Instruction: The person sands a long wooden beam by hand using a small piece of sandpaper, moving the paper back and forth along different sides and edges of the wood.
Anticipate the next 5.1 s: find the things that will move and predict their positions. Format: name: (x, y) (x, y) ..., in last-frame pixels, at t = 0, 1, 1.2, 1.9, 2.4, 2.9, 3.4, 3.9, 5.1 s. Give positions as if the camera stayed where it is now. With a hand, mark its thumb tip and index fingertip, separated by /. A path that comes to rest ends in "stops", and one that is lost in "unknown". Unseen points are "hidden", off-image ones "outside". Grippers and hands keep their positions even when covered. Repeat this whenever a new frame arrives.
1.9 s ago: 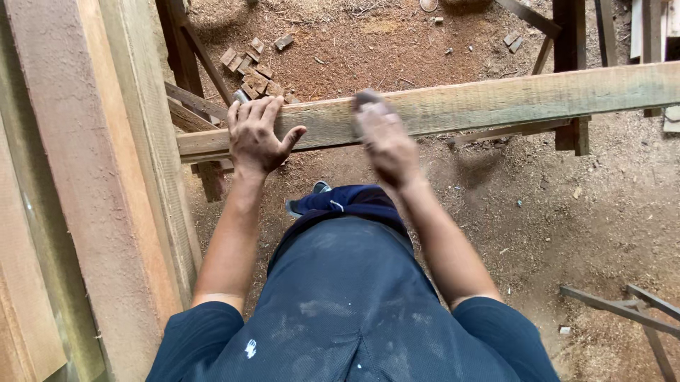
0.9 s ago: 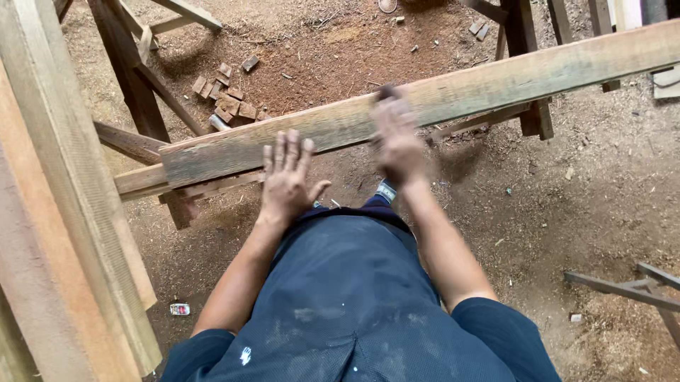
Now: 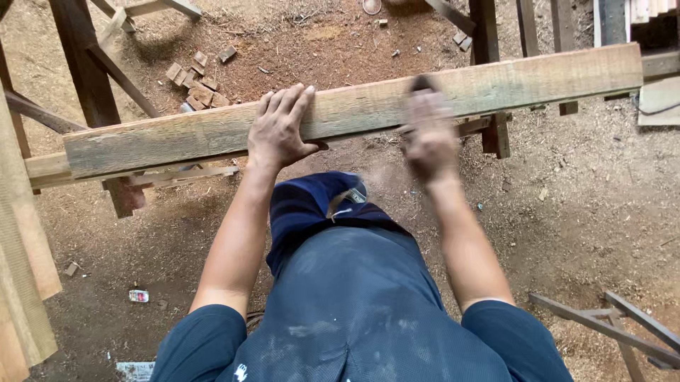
small dark brown piece of sandpaper: (423, 90) (436, 85) (366, 103) (381, 103) (374, 102) (430, 83) (534, 85) (454, 83) (336, 112)
left hand: (322, 155)/(308, 88) (326, 154)/(315, 90) (326, 152)/(316, 87) (332, 150)/(320, 89) (332, 155)/(321, 95) (329, 153)/(319, 94) (332, 158)/(317, 99) (335, 159)/(317, 100) (325, 143)/(313, 93)
right hand: (416, 123)/(410, 97) (416, 123)/(421, 96) (353, 155)/(370, 111) (359, 161)/(389, 104) (344, 166)/(374, 109) (393, 147)/(423, 86) (474, 107)/(523, 77) (411, 131)/(442, 87) (321, 180)/(330, 127)

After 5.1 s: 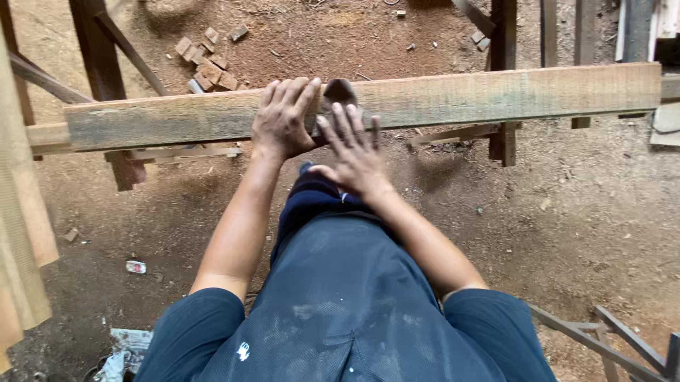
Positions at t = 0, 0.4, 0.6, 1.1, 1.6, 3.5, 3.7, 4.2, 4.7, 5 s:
small dark brown piece of sandpaper: (338, 100) (496, 83) (393, 93) (390, 78) hidden hidden hidden hidden hidden hidden
left hand: (324, 131)/(315, 78) (332, 146)/(319, 82) (330, 148)/(318, 83) (335, 150)/(319, 88) (339, 154)/(324, 87) (421, 148)/(417, 73) (429, 153)/(418, 70) (463, 142)/(473, 65) (460, 137)/(468, 65) (458, 140)/(468, 67)
right hand: (317, 170)/(331, 115) (441, 112)/(490, 77) (348, 140)/(390, 101) (352, 83)/(392, 59) (492, 106)/(502, 79) (570, 68)/(548, 42) (577, 63)/(622, 31) (587, 58)/(629, 28) (494, 83)/(521, 44) (585, 58)/(637, 28)

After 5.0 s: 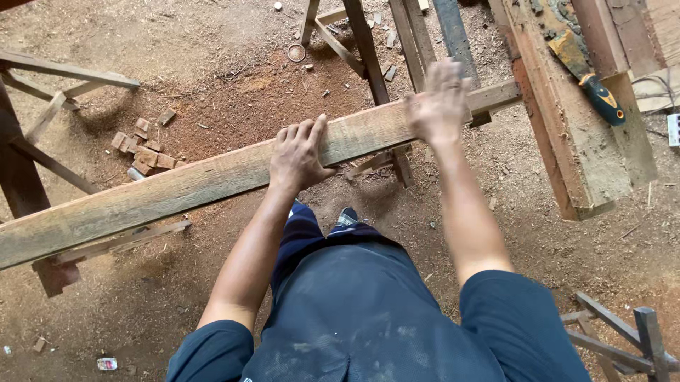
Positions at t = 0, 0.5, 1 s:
right hand: (403, 89)/(432, 58) (429, 86)/(457, 60) (406, 103)/(428, 71)

